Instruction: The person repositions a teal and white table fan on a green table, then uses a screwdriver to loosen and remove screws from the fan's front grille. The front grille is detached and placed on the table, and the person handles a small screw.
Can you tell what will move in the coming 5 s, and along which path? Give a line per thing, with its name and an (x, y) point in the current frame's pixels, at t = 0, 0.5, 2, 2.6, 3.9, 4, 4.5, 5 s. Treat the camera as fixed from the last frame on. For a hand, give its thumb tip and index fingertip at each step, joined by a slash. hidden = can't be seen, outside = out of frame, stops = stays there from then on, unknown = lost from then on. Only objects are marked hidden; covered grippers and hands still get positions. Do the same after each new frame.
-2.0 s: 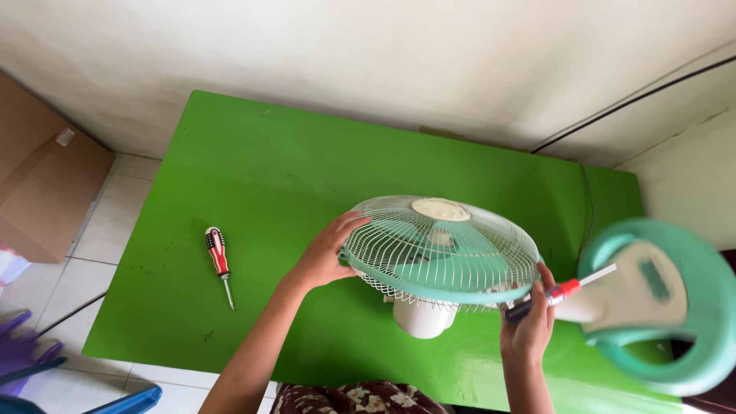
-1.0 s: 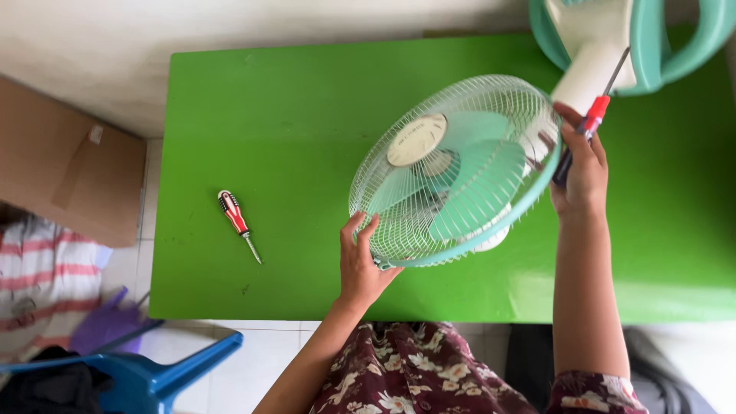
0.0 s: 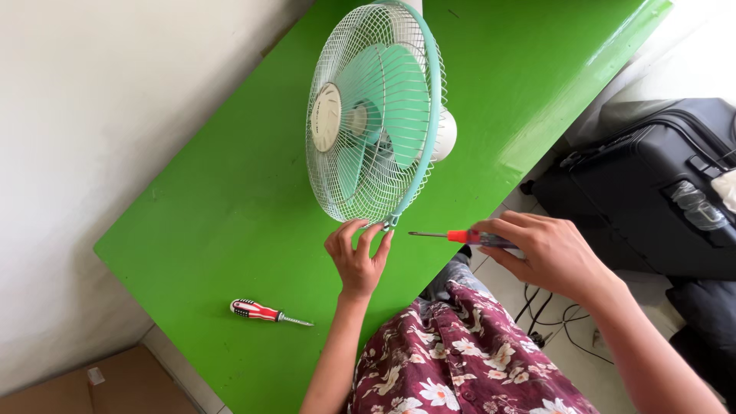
screwdriver with dark handle and red collar: (462, 237) (452, 220) (424, 210) hidden (418, 252) (428, 251) (434, 259) (430, 284)
teal plastic grille rim ring: (435, 115) (435, 115) (435, 115) (435, 115) (426, 88) (426, 88) (426, 79) (434, 86)
left hand: (391, 233)/(378, 227) (398, 237)/(389, 231) (374, 239)/(372, 238) (372, 237)/(374, 234) (430, 252)/(424, 231) (439, 247)/(425, 230) (438, 248)/(427, 239) (431, 266)/(424, 258)
right hand: (485, 251)/(476, 230) (468, 229)/(454, 213) (456, 204)/(450, 200) (453, 220)/(440, 213) (444, 166)/(430, 148) (445, 167)/(430, 151) (446, 169)/(429, 159) (438, 173)/(424, 169)

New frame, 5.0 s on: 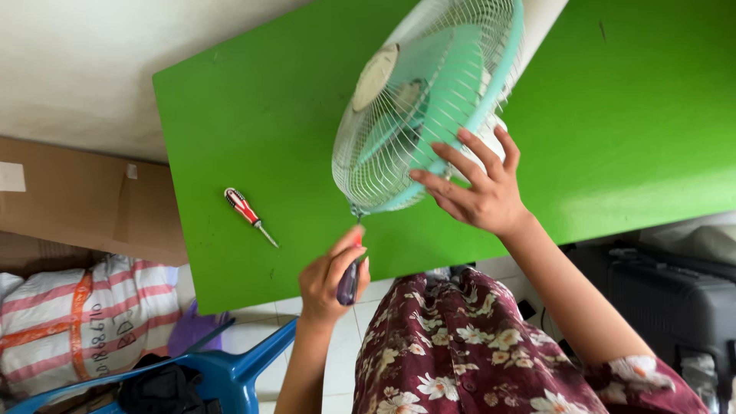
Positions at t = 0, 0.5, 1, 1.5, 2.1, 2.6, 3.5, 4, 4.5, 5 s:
teal and white table fan: (435, 98) (427, 94) (426, 95) (426, 97) (423, 91) (435, 85) (429, 90) (421, 97) (415, 94) (416, 91)
screwdriver with dark handle and red collar: (350, 270) (357, 254) (366, 243) (365, 242) (343, 250) (348, 240) (380, 217) (377, 205) (359, 219) hidden
teal plastic grille rim ring: (492, 98) (496, 101) (477, 119) (470, 133) (463, 132) (457, 122) (446, 129) stops
left hand: (365, 257)/(358, 247) (377, 305)/(373, 266) (423, 267)/(390, 250) (422, 262)/(396, 249) (374, 250)/(354, 260) (359, 238)/(354, 266) (370, 221)/(399, 212) (374, 198)/(394, 200) (362, 218)/(379, 219) (323, 214)/(321, 218)
right hand: (432, 184)/(414, 172) (426, 189)/(413, 178) (424, 189)/(408, 177) (425, 192)/(410, 181) (427, 181)/(407, 178) (427, 171)/(403, 172) (423, 180)/(397, 166) (424, 178)/(401, 159) (426, 169)/(404, 155) (417, 174)/(395, 162)

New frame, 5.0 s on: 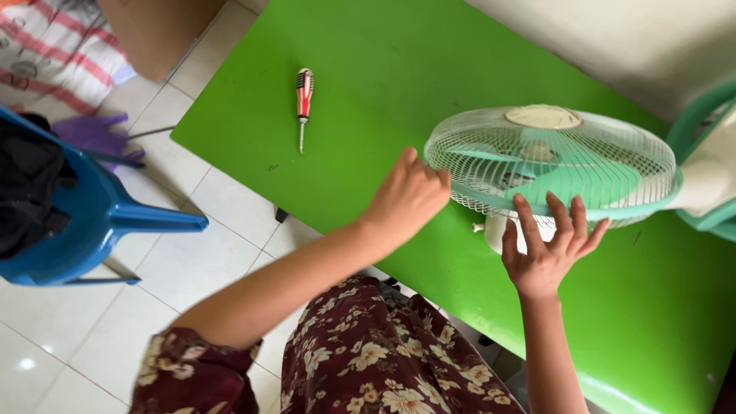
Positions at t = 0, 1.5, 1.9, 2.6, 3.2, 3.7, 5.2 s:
teal and white table fan: (569, 170) (573, 191) (574, 191) (573, 190) (572, 189) (576, 183) (587, 179)
screwdriver with dark handle and red collar: hidden (474, 205) (480, 210) (473, 200) (481, 206) (459, 202) (470, 200)
teal plastic grille rim ring: (552, 212) (634, 221) (636, 221) (635, 217) (638, 218) (621, 215) (610, 213)
left hand: (422, 179)/(418, 180) (469, 218)/(485, 204) (474, 220)/(495, 208) (487, 207)/(488, 196) (478, 218)/(497, 198) (471, 228)/(466, 206) (488, 222)/(473, 192)
right hand: (512, 221)/(514, 199) (523, 226)/(533, 202) (520, 227)/(532, 201) (516, 223)/(531, 198) (513, 226)/(527, 200) (510, 225)/(521, 197) (513, 215)/(515, 191)

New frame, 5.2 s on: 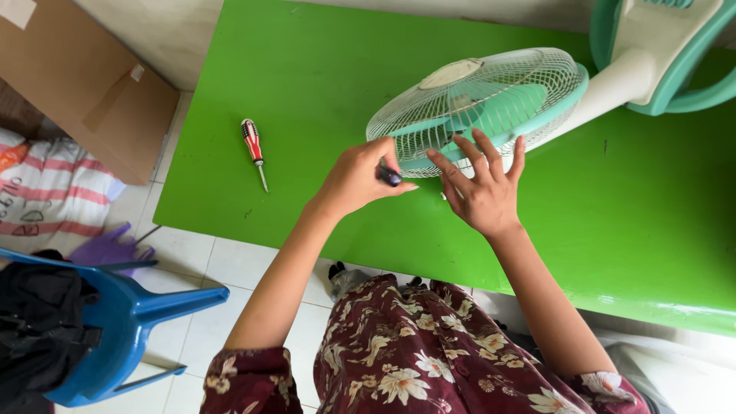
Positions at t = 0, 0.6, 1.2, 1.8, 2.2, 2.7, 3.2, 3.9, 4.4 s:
teal and white table fan: (506, 109) (484, 104) stops
teal plastic grille rim ring: (517, 133) (474, 149) stops
left hand: (413, 186)/(387, 167) (403, 191)/(393, 172) (381, 160)/(388, 158) (383, 160)/(388, 163) (384, 163)/(388, 165) (385, 163)/(389, 165) (383, 163)/(389, 165) (377, 162)/(385, 166) (376, 162)/(383, 167)
right hand: (444, 171)/(430, 150) (388, 190)/(401, 181) (398, 195)/(402, 177) (379, 190)/(400, 180) (370, 183)/(396, 172) (382, 180)/(400, 169) (386, 179)/(395, 175) (390, 186)/(403, 183) (389, 181)/(400, 179)

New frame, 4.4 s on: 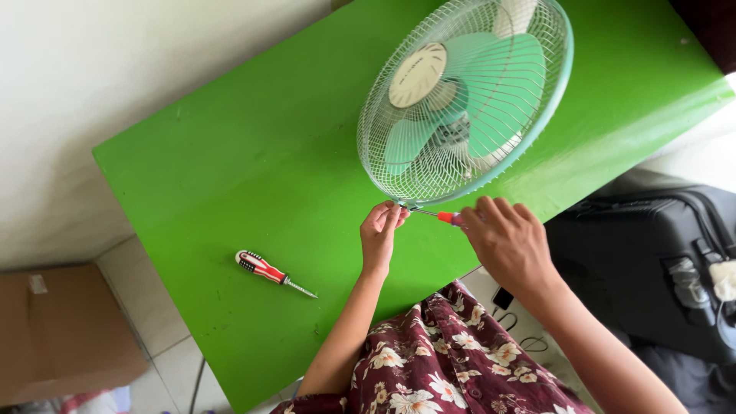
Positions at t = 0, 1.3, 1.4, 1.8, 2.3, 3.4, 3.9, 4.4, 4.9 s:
screwdriver with dark handle and red collar: (447, 217) (460, 199) (467, 197) (460, 200) (459, 199) (435, 203) (428, 204) (427, 202) (436, 202)
left hand: (397, 207)/(400, 205) (393, 205)/(398, 203) (393, 207)/(396, 203) (394, 207)/(396, 204) (399, 205)/(398, 202) (396, 197)/(398, 190) (404, 196)/(409, 192) (396, 197)/(406, 195) (401, 196)/(413, 201)
right hand: (461, 227)/(469, 216) (494, 211)/(475, 193) (477, 215)/(491, 186) (490, 195)/(481, 188) (481, 207)/(479, 192) (449, 218)/(462, 208) (443, 211)/(451, 199) (440, 212)/(448, 187) (454, 210)/(453, 191)

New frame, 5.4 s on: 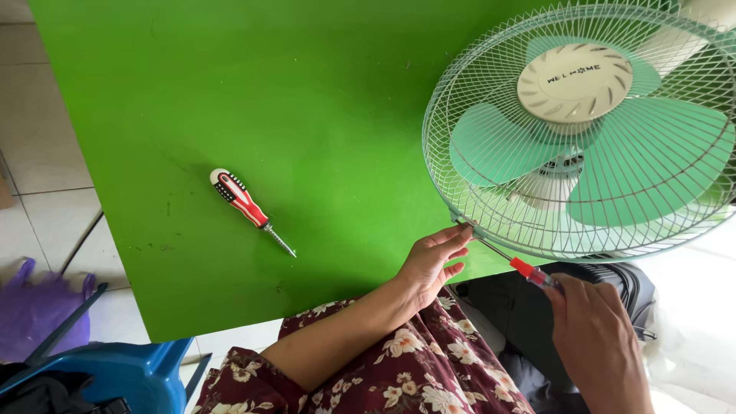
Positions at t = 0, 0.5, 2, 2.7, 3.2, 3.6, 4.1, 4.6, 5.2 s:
screwdriver with dark handle and red collar: (526, 270) (527, 277) (523, 306) (426, 389) (244, 398) (194, 334) (200, 257) (207, 235) (181, 229)
left hand: (468, 234)/(472, 233) (475, 234)/(477, 231) (454, 260)/(458, 251) (406, 383)/(408, 353) outside/(238, 383) (198, 373)/(196, 329) (200, 288)/(211, 265) (212, 258)/(212, 233) (195, 276)/(191, 238)
right hand: (548, 287)/(557, 276) (546, 295)/(556, 290) (535, 327)/(545, 313) outside/(441, 399) outside/(255, 398) (207, 351)/(208, 331) (214, 273)/(215, 256) (211, 263)/(211, 240) (201, 303)/(218, 282)

